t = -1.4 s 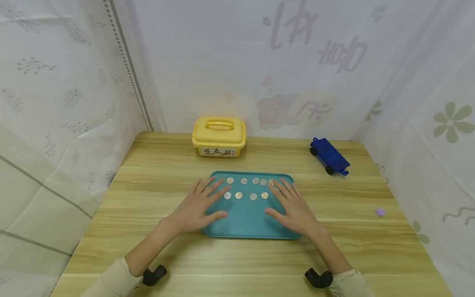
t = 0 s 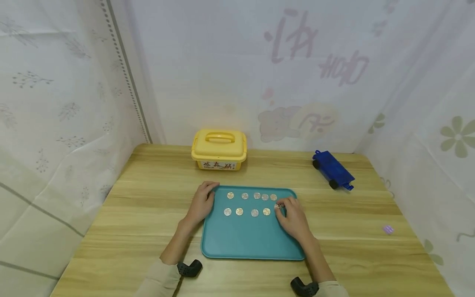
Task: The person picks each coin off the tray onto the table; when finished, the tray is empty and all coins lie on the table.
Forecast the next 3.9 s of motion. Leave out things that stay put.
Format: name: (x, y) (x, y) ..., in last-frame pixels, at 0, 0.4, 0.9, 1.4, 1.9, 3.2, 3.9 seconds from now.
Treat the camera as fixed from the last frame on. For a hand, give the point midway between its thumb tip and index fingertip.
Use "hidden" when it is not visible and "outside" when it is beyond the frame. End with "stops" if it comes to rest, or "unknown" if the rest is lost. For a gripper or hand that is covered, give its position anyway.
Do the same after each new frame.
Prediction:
silver coin: (277, 207) (277, 207) (294, 196) (313, 195) stops
right hand: (272, 208) (271, 209) (290, 197) (310, 195) (308, 194) (310, 192) (310, 190)

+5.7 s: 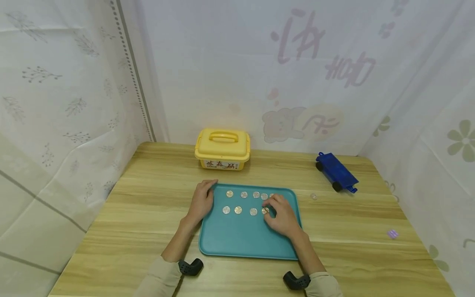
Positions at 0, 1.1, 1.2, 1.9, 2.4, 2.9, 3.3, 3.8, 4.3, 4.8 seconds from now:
gold coin: (265, 211) (265, 209) (265, 209) (264, 209) (265, 209) (272, 200) (293, 193) (304, 193) (326, 198) (326, 197)
right hand: (260, 212) (261, 211) (261, 211) (260, 210) (261, 209) (269, 200) (290, 194) (302, 192) (327, 196) (326, 197)

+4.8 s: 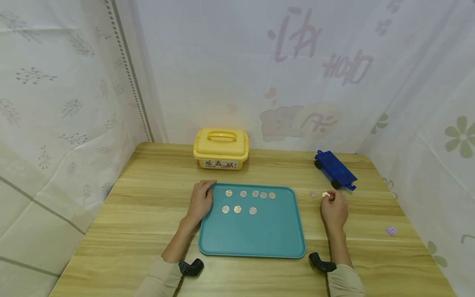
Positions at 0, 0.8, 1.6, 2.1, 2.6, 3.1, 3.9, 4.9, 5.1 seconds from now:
right hand: (325, 195) (324, 197) (324, 195) (313, 192) (286, 190) (267, 197) (249, 209) (248, 213) (248, 213)

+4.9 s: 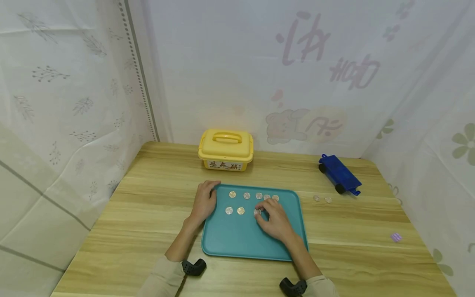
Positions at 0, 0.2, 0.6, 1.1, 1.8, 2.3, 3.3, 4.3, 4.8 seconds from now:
silver coin: (257, 213) (257, 213) (257, 213) (258, 216) (259, 215) (259, 215) (298, 196) (344, 202) (342, 203)
right hand: (251, 214) (252, 214) (253, 216) (254, 218) (255, 219) (254, 215) (295, 195) (345, 201) (343, 203)

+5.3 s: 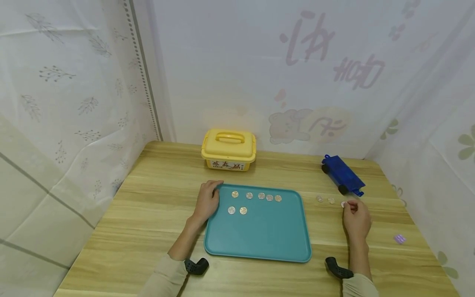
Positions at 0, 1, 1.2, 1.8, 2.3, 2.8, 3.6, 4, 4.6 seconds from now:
right hand: (345, 204) (347, 205) (348, 204) (332, 198) (303, 195) (280, 198) (249, 211) (239, 213) (237, 214)

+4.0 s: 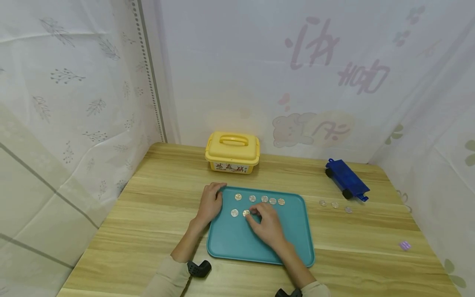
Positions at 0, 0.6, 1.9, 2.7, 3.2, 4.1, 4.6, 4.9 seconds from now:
gold coin: (246, 213) (246, 214) (256, 208) (316, 194) (343, 201) (365, 213) stops
right hand: (242, 215) (240, 216) (251, 209) (313, 193) (342, 200) (366, 214) (365, 216) (371, 214)

